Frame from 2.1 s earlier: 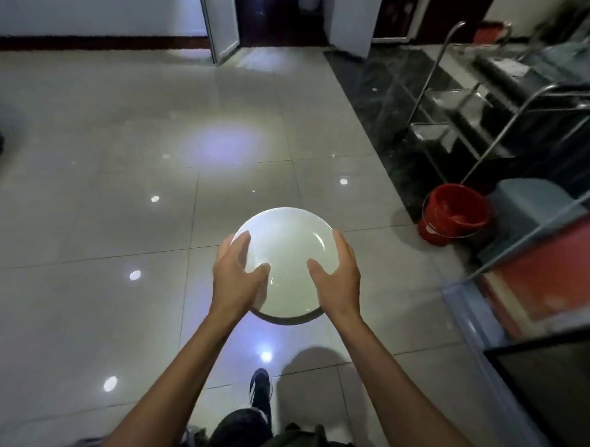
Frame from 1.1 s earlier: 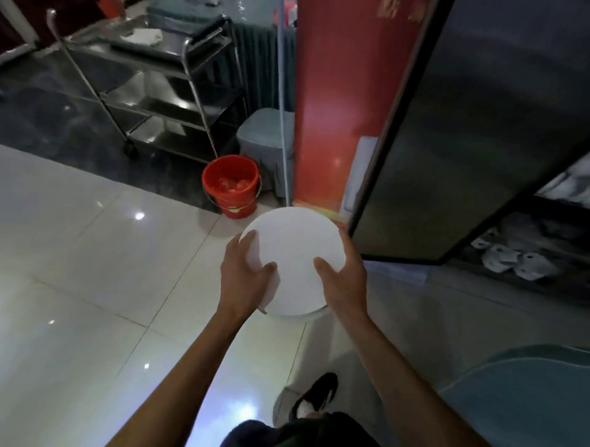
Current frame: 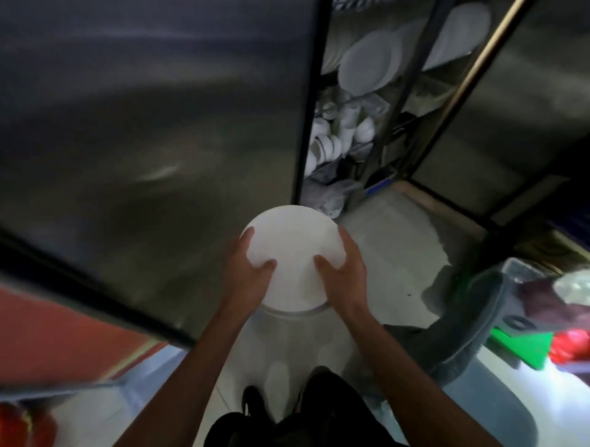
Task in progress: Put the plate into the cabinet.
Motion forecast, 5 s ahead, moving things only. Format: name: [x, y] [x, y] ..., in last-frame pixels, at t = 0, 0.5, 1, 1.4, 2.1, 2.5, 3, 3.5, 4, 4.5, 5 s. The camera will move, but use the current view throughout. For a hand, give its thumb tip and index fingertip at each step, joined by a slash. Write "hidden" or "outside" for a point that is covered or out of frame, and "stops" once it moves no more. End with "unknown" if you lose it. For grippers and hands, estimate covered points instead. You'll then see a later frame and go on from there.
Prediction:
stack of white plates: [292, 260] [366, 188] [395, 150] [389, 108] [361, 70] [365, 63] [371, 55] [368, 54] [365, 56] stops
left hand: [271, 261]/[251, 227] [344, 189]/[334, 159] [376, 150]/[368, 126] [370, 112]/[362, 90] [341, 84]/[326, 68] [344, 80]/[332, 66] [363, 70]/[351, 67] [364, 76]/[352, 68] [360, 78]/[350, 69] [360, 80]/[350, 69] [356, 85]/[346, 76]
right hand: [319, 254]/[344, 226] [387, 191]/[413, 174] [415, 161]/[438, 142] [407, 113]/[426, 94] [376, 63]/[383, 49] [379, 57]/[382, 37] [379, 48]/[382, 24] [376, 49]/[376, 27] [374, 53]/[373, 28] stops

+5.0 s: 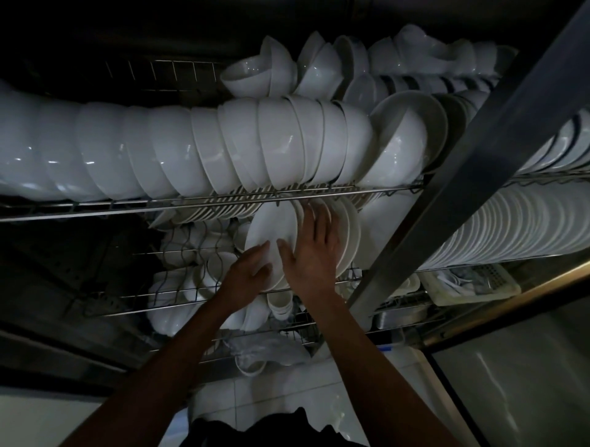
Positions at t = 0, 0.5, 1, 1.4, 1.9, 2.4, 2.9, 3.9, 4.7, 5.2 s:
left hand: [268, 267]/[265, 243] [262, 266]/[260, 247] [247, 271]/[247, 255] [165, 311]/[169, 284] outside outside unknown
right hand: [282, 239]/[308, 206] [283, 246]/[294, 217] [274, 253]/[275, 228] [193, 303]/[185, 279] outside outside unknown

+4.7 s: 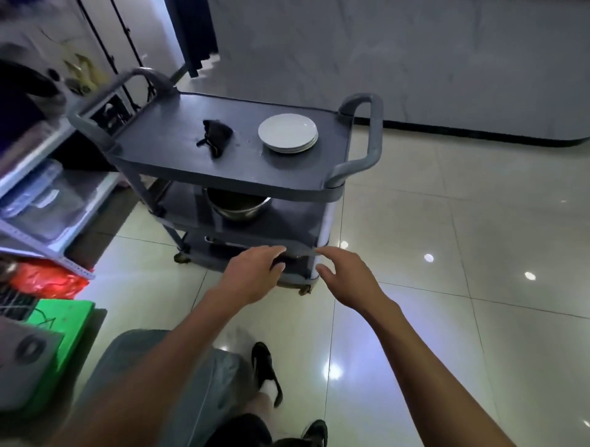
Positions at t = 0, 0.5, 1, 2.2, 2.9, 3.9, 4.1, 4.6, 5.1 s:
stack of white plates: [288, 133] [288, 133] [288, 133] [289, 136] [291, 133] [329, 120] [355, 135] [429, 246] [499, 444]
left hand: [282, 262]/[282, 244] [253, 177]/[253, 169] [269, 144]/[267, 133] [276, 133]/[277, 119] [277, 128]/[276, 115] [321, 113]/[329, 92] [350, 126]/[361, 106] [425, 229]/[453, 208] [509, 420]/[564, 427]
right hand: [319, 264]/[315, 248] [284, 182]/[286, 168] [299, 149]/[305, 137] [301, 135]/[315, 125] [301, 133]/[321, 124] [341, 121]/[366, 115] [364, 140]/[396, 132] [436, 267]/[487, 282] outside

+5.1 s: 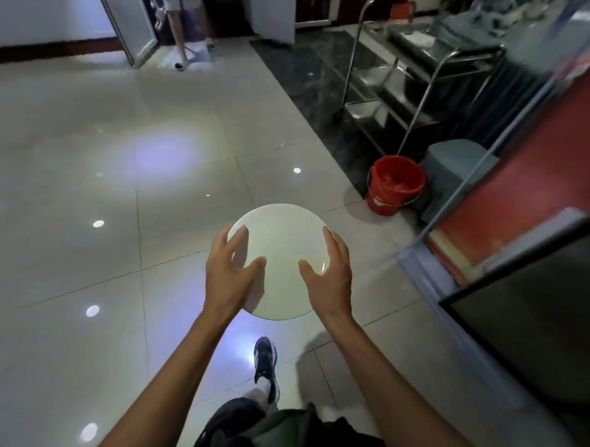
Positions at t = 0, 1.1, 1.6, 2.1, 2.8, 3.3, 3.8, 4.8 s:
stack of white plates: [279, 262] [468, 230] outside outside outside outside outside outside
left hand: [262, 259]/[251, 231] [461, 217]/[466, 191] outside outside outside outside outside outside
right hand: [304, 261]/[325, 228] [487, 245]/[531, 242] outside outside outside outside outside outside

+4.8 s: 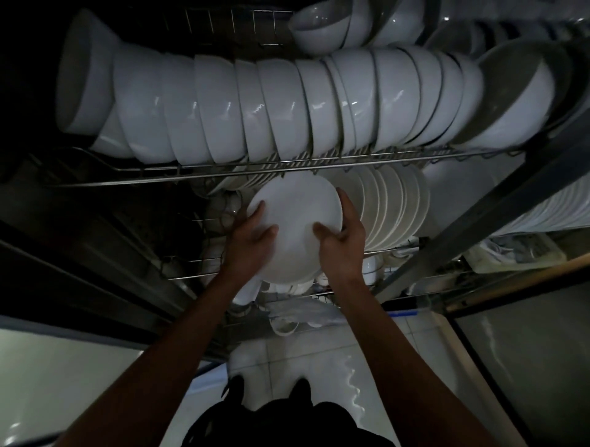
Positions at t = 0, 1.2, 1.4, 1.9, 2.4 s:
stack of white plates: [294, 227] [298, 213] stops
left hand: [277, 227]/[264, 205] [295, 234]/[293, 210] [292, 236]/[289, 209] [293, 233]/[289, 209] [291, 245]/[288, 223]
right hand: [316, 227]/[337, 191] [315, 215]/[327, 172] [313, 217]/[326, 173] [311, 218]/[329, 173] [306, 212]/[329, 175]

